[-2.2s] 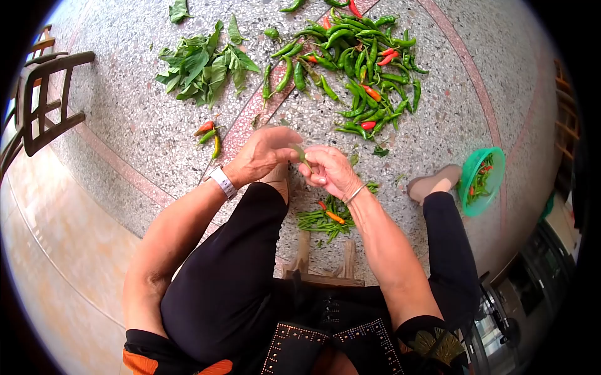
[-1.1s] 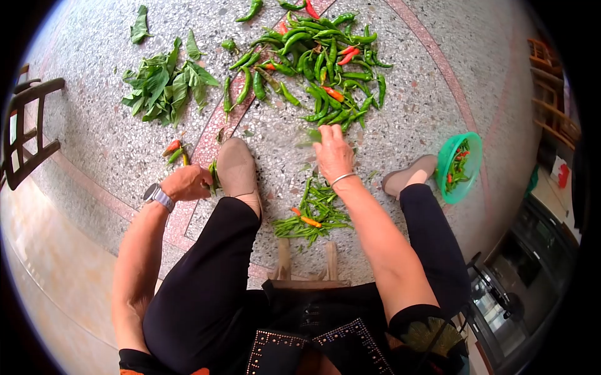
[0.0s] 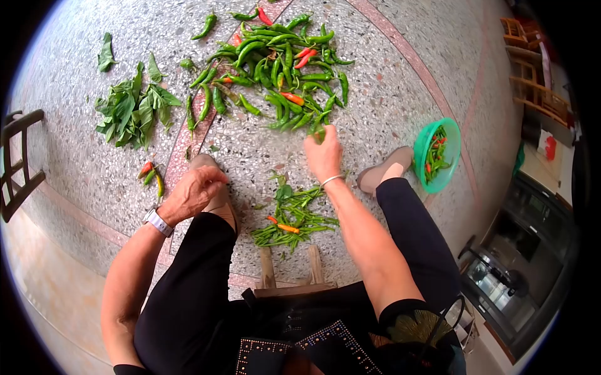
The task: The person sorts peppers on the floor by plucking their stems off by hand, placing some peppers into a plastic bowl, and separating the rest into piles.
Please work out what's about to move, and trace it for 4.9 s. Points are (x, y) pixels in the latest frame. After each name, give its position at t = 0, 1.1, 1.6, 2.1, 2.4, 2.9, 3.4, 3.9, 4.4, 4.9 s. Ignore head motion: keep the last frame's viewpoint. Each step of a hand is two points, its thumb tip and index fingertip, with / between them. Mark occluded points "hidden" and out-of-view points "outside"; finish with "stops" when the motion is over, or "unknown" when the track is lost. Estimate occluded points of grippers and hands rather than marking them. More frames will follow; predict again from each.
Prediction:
short green pepper: (319, 136) (432, 161) hidden hidden hidden hidden hidden hidden hidden hidden
orange-red pepper: (292, 97) (292, 97) (314, 109) (324, 147) (313, 135) stops
slim green pepper: hidden hidden hidden hidden hidden (345, 125) (327, 139) (315, 179) (313, 178) (305, 175)
long red pepper: (305, 59) (305, 59) (317, 63) stops
left hand: (217, 185)/(223, 181) (229, 64)/(195, 45) (291, 122)/(288, 76) (244, 138)/(275, 117) (245, 156)/(256, 139) (268, 177)/(273, 167) (282, 164)/(284, 157) (302, 156)/(301, 161) (286, 160)/(288, 172) (286, 159)/(285, 165)
right hand: (305, 136)/(314, 135) (431, 163)/(436, 158) (326, 99)/(338, 74) (325, 157)/(321, 131) (339, 134)/(336, 126) (335, 127)/(336, 128) (322, 141)/(321, 141) (305, 152)/(298, 147) (308, 146)/(300, 152) (297, 154)/(291, 150)

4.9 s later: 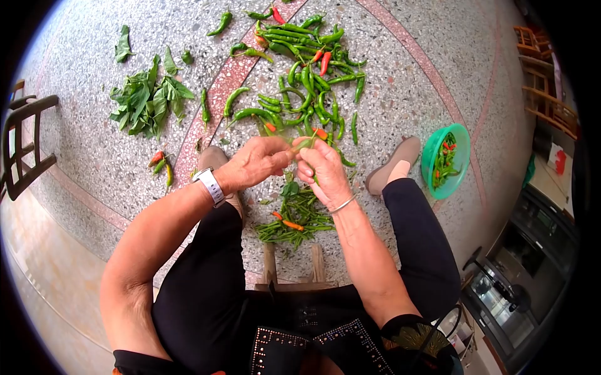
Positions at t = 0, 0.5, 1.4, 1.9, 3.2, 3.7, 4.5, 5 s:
orange-red pepper: (321, 133) (321, 133) (321, 133) (321, 133) (321, 133) (322, 142) (422, 158) (444, 165)
slim green pepper: (311, 171) (310, 146) (314, 172) (329, 172) (357, 149) (383, 159) (424, 176) hidden
left hand: (292, 154)/(292, 160) (287, 154)/(284, 153) (291, 153)/(289, 161) (287, 194)/(296, 181) (262, 181)/(264, 174) (260, 179)/(261, 173) (262, 175)/(264, 169) (263, 174)/(265, 169)
right hand: (303, 149)/(298, 145) (299, 143)/(298, 147) (313, 149)/(308, 144) (325, 151)/(322, 148) (349, 153)/(355, 149) (320, 147)/(329, 139) (428, 148)/(427, 147) (412, 141)/(412, 139)

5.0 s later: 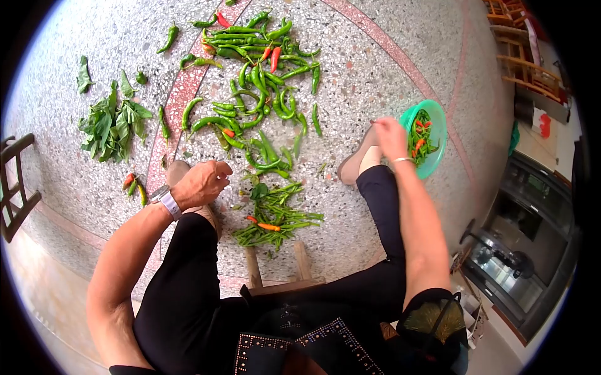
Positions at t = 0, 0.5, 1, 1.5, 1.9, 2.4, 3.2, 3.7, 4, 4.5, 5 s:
straight green pepper: (316, 120) (308, 103) (312, 126) (316, 160) (394, 177) hidden hidden hidden hidden hidden hidden
curved green peppers: (284, 104) (284, 104) (290, 99) (307, 115) (387, 124) (430, 145) hidden hidden hidden hidden hidden
handful of green peppers: hidden hidden hidden hidden (295, 175) (295, 175) (286, 170) (298, 143) (315, 139) (304, 151) (311, 159)
small bunch of green peppers: hidden hidden hidden hidden (271, 159) (271, 159) (264, 150) (262, 144) (261, 144) (263, 139) (272, 142)
left hand: (225, 182)/(227, 176) (222, 181)/(224, 175) (224, 181)/(226, 174) (227, 179)/(230, 171) (263, 137)/(266, 130) (251, 179)/(253, 166) (256, 160)/(245, 157) (265, 149)/(247, 147) (267, 150)/(248, 145) (270, 150)/(257, 146) (275, 152)/(268, 146)
right hand: (378, 124)/(378, 122) (303, 108)/(312, 103) (287, 114)/(300, 100) (303, 129)/(297, 113) (383, 140)/(382, 126) (421, 152)/(425, 141) (290, 176)/(293, 167) (303, 152)/(305, 142) (310, 147)/(317, 142) (298, 161)/(301, 158) (301, 168)/(299, 168)

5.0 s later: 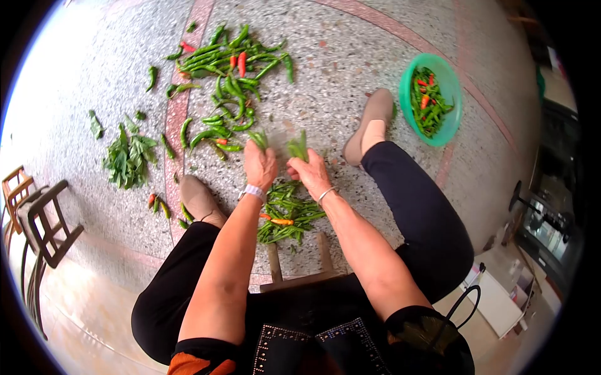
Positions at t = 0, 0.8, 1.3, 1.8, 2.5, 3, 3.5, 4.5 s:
handful of green peppers: (299, 147) (310, 178) (343, 235) (347, 155) (441, 100) (432, 102) stops
left hand: (267, 149)/(259, 145) (337, 195)/(335, 190) (373, 293)/(385, 273) (408, 255)/(407, 220) (428, 207)/(403, 169) (403, 209)/(394, 179) (387, 219)/(382, 193) (275, 195)/(276, 172)
right hand: (292, 159)/(293, 159) (329, 221)/(334, 199) (346, 316)/(380, 278) (354, 269)/(386, 207) (443, 116)/(445, 113) (407, 118)/(414, 111) (383, 130)/(385, 116) (434, 120)/(442, 103)

